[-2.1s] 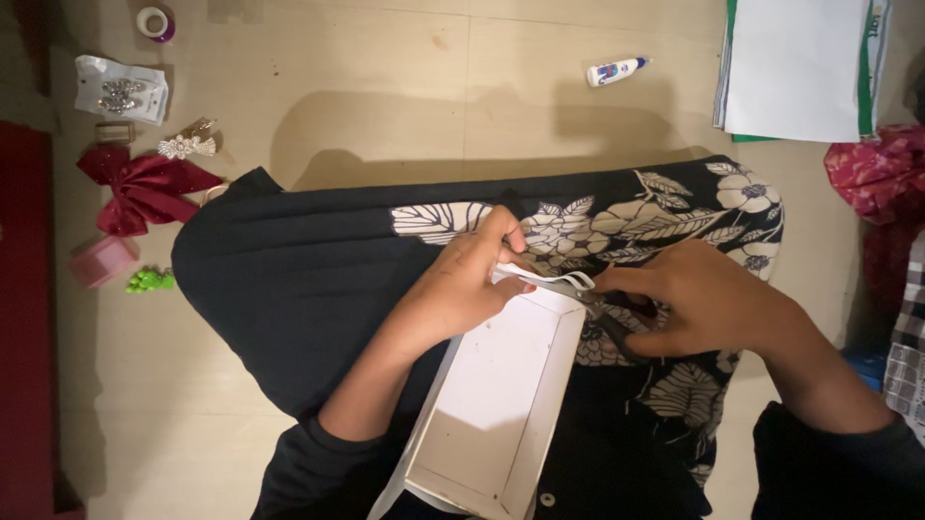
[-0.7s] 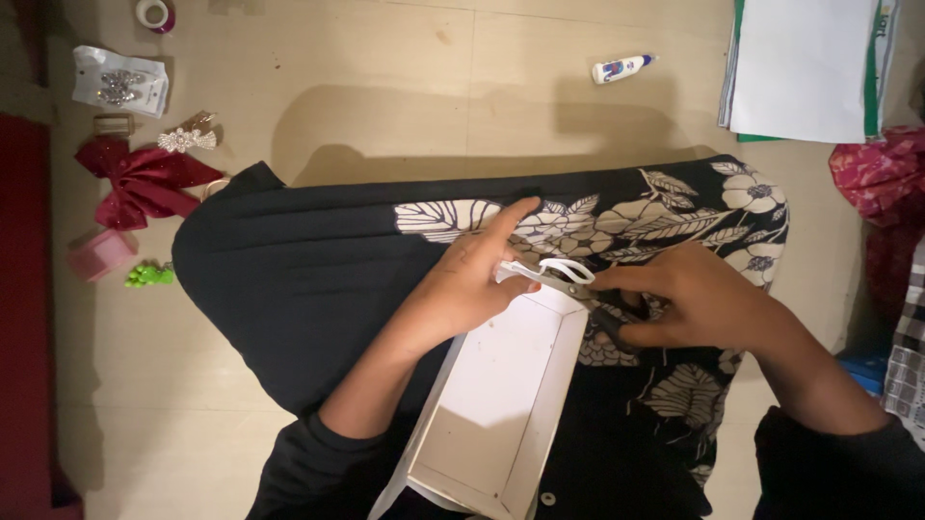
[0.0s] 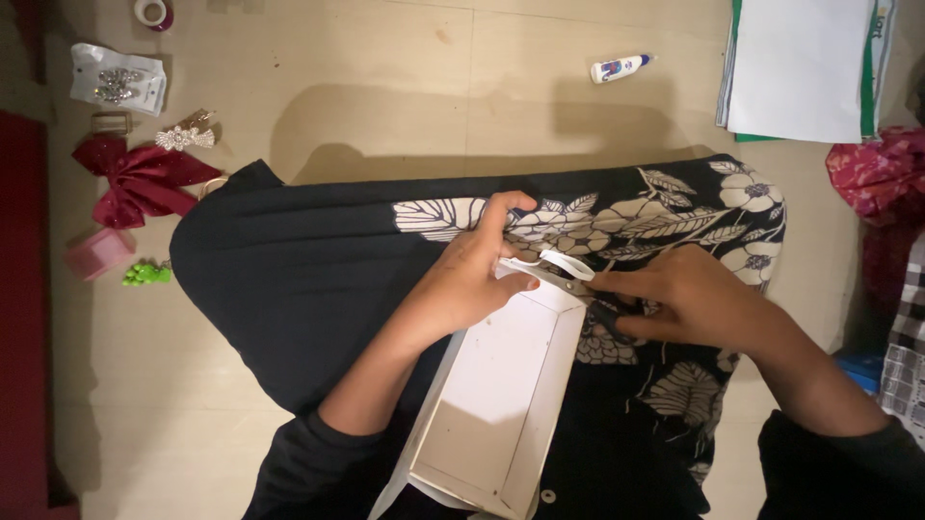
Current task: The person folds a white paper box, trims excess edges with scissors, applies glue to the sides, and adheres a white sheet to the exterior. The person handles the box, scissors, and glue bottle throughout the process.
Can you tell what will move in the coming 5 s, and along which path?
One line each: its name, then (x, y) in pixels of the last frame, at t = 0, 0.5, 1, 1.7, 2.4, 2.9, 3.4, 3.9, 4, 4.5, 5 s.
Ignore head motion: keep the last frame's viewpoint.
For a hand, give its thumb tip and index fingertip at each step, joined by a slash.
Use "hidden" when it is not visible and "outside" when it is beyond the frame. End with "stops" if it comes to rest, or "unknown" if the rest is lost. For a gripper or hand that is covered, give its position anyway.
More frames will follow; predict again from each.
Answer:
white paper-covered box: (496, 389) (495, 387) (496, 385) (493, 382) (495, 245) (474, 27) outside (469, 78) (468, 80) (472, 136) (501, 143)
black-handled scissors: (590, 295) (591, 295) (591, 293) (589, 280) (607, 139) (615, 101) (628, 156) stops
thin white paper strip: hidden hidden hidden (565, 240) (540, 166) (525, 123) (525, 123) hidden hidden hidden hidden
left hand: (534, 284)/(527, 207) (537, 281)/(528, 206) (536, 281)/(528, 206) (535, 284)/(528, 208) (468, 113)/(483, 64) outside (341, 4)/outside (387, 36)/outside (391, 48)/(383, 4) (413, 80)/(427, 43) (462, 151)/(469, 115)
right hand: (621, 326)/(587, 282) (620, 324)/(582, 275) (618, 318)/(576, 270) (619, 305)/(582, 257) (552, 108)/(557, 81) (549, 83)/(565, 67) (574, 38)/(584, 34) (591, 65)/outside (600, 86)/(562, 27) (529, 145)/(529, 131) (539, 127)/(528, 89)

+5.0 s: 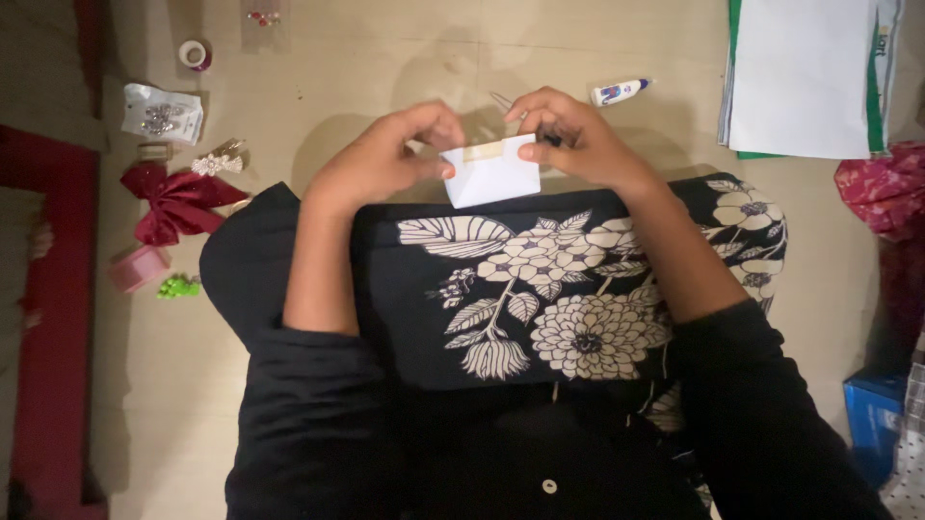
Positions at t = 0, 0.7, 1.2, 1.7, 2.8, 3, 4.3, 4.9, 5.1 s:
white paper-covered box: (490, 169) (491, 174) (489, 173) (490, 177) (490, 164) (491, 166) (487, 144) (488, 139) (480, 132)
left hand: (455, 174)/(461, 145) (481, 165)/(472, 139) (478, 162)/(469, 128) (479, 167)/(472, 128) (484, 138)/(458, 124) (491, 133)/(464, 121) (438, 82)/(441, 92) stops
right hand: (523, 156)/(512, 126) (501, 166)/(496, 138) (506, 158)/(498, 138) (500, 176)/(493, 142) (497, 129)/(502, 145) (499, 126)/(507, 146) (495, 141)/(503, 118) (496, 131)/(519, 110) (499, 130)/(530, 110)

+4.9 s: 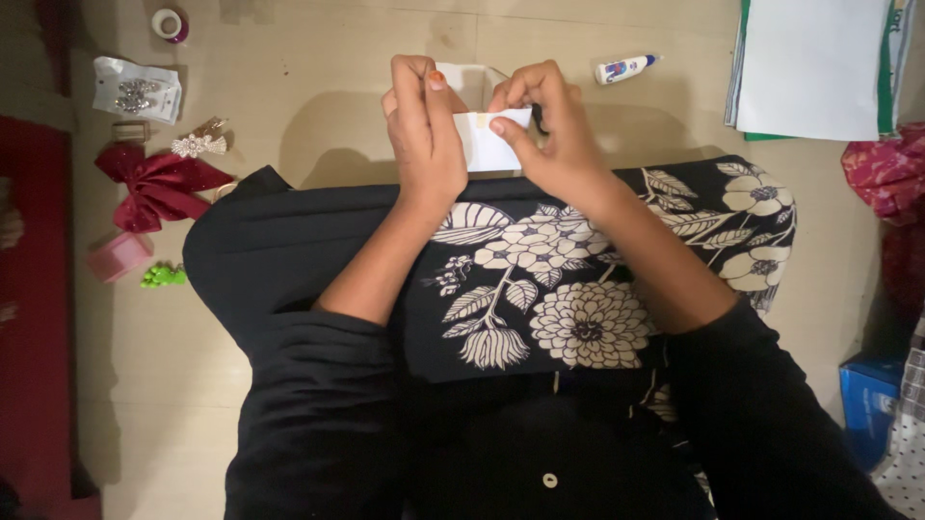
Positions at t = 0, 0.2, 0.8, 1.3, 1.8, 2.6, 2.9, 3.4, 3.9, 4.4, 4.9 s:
white paper-covered box: (484, 127) (477, 120) (569, 63) (559, 45) (517, 50) (461, 53) (494, 50) (494, 50) (529, 84) (565, 105) (510, 49)
left hand: (431, 75)/(438, 76) (427, 73)/(435, 81) (480, 85)/(479, 53) (459, 35)/(471, 34) (385, 59)/(437, 48) (336, 27)/(399, 27) (364, 57)/(417, 61) (356, 24)/(433, 26) (358, 17)/(416, 41) (490, 103)/(488, 72) (435, 53)/(422, 16)
right hand: (492, 119)/(517, 96) (495, 118)/(528, 96) (623, 24)/outside (538, 90)/outside (489, 135)/(483, 93) (604, 32)/outside (433, 214)/(420, 126) (591, 27)/outside (692, 28)/outside (677, 14)/outside (578, 38)/outside

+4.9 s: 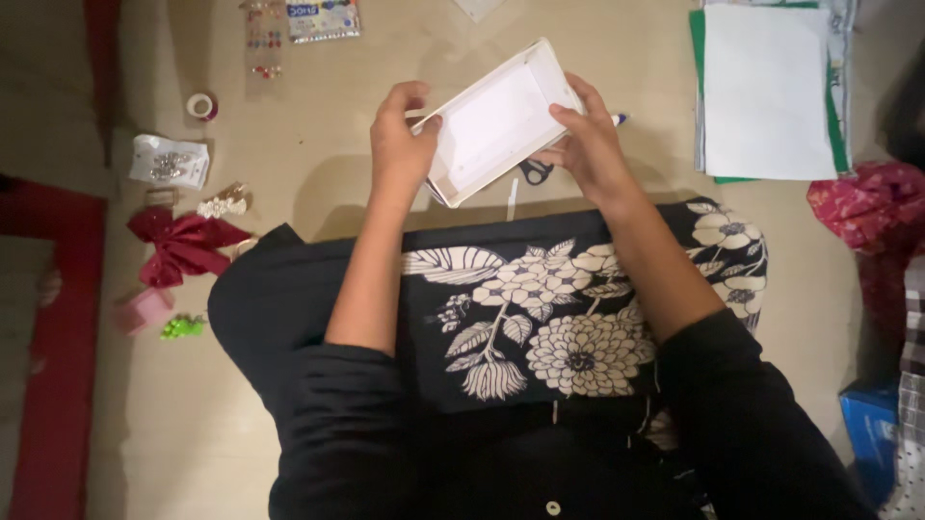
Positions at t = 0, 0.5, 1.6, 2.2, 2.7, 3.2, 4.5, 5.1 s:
white paper-covered box: (496, 123) (586, 6) outside stops
black-handled scissors: (533, 169) (533, 169) (494, 137) (348, 123) (333, 129) stops
white glue bottle: (619, 120) (619, 120) (582, 105) (386, 150) (356, 151) (366, 152) stops
thin white paper strip: (513, 198) (513, 198) (513, 198) (513, 198) (502, 206) (291, 121) hidden (309, 215)
white paper sheet: (767, 91) (767, 91) (767, 91) (767, 91) (767, 91) (767, 91) (762, 62) (794, 18)
left hand: (434, 121)/(422, 91) (463, 89)/(469, 84) (483, 156)/(476, 140) (368, 142)/(335, 144) (412, 148)/(401, 123) (305, 97)/(293, 90) (309, 70)/(309, 65) (333, 57)/(334, 55)
right hand: (556, 107)/(562, 74) (656, 15)/(647, 16) (592, 128)/(594, 107) (409, 166)/(410, 147) (495, 192)/(502, 168) (381, 140)/(378, 134) (712, 104)/(727, 84) (805, 75)/(807, 83)

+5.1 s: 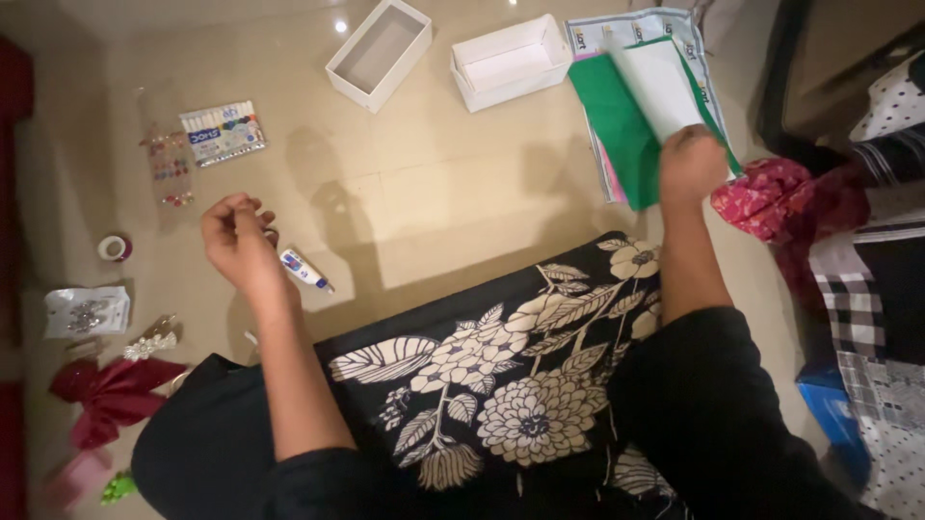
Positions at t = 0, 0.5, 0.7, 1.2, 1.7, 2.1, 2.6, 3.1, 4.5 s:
white paper sheet: (659, 92) (423, 230) (391, 275) (403, 213) (371, 182) (374, 230) stops
white box with grey interior: (379, 53) (379, 53) (379, 53) (379, 53) (367, 53) (403, 53) (431, 185) (419, 207) (427, 214)
left hand: (244, 204)/(245, 201) (305, 201)/(280, 176) (332, 206)/(310, 198) (433, 271)/(418, 241) (424, 269)/(423, 239) (430, 273)/(432, 245) (431, 277)/(431, 248) (439, 283)/(418, 254) (438, 281)/(416, 260)
right hand: (684, 131)/(689, 136) (504, 222)/(486, 214) (499, 229)/(486, 226) (488, 190)/(485, 175) (378, 128)/(374, 98) (507, 40)/(482, 23) (424, 216)/(432, 196) (413, 255)/(419, 248) (415, 255)/(399, 240)

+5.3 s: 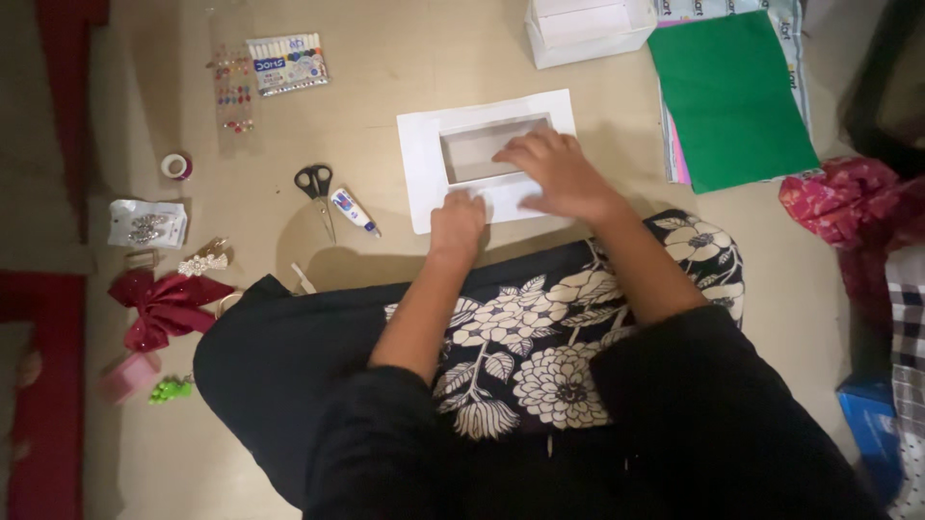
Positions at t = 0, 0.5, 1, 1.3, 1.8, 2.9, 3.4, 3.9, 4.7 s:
white paper sheet: (488, 162) (499, 161) (494, 165) (494, 166) (508, 201) (395, 173) hidden hidden (317, 217)
white box with grey interior: (497, 150) (496, 148) (490, 152) (489, 155) (491, 149) (445, 144) (435, 181) (434, 185) (443, 175)
left hand: (473, 220)/(474, 204) (484, 200)/(482, 184) (462, 192)/(467, 177) (461, 192)/(467, 185) (448, 168)/(459, 156) (410, 221)/(441, 194) (410, 249)/(435, 220) (404, 255)/(446, 219) (410, 238)/(383, 209)
right hand: (525, 206)/(504, 160) (535, 214)/(502, 172) (529, 183)/(526, 175) (528, 179)/(524, 173) (518, 181)/(520, 174) (478, 234)/(484, 225) (480, 262)/(479, 244) (478, 265)/(479, 246) (488, 245)/(485, 231)

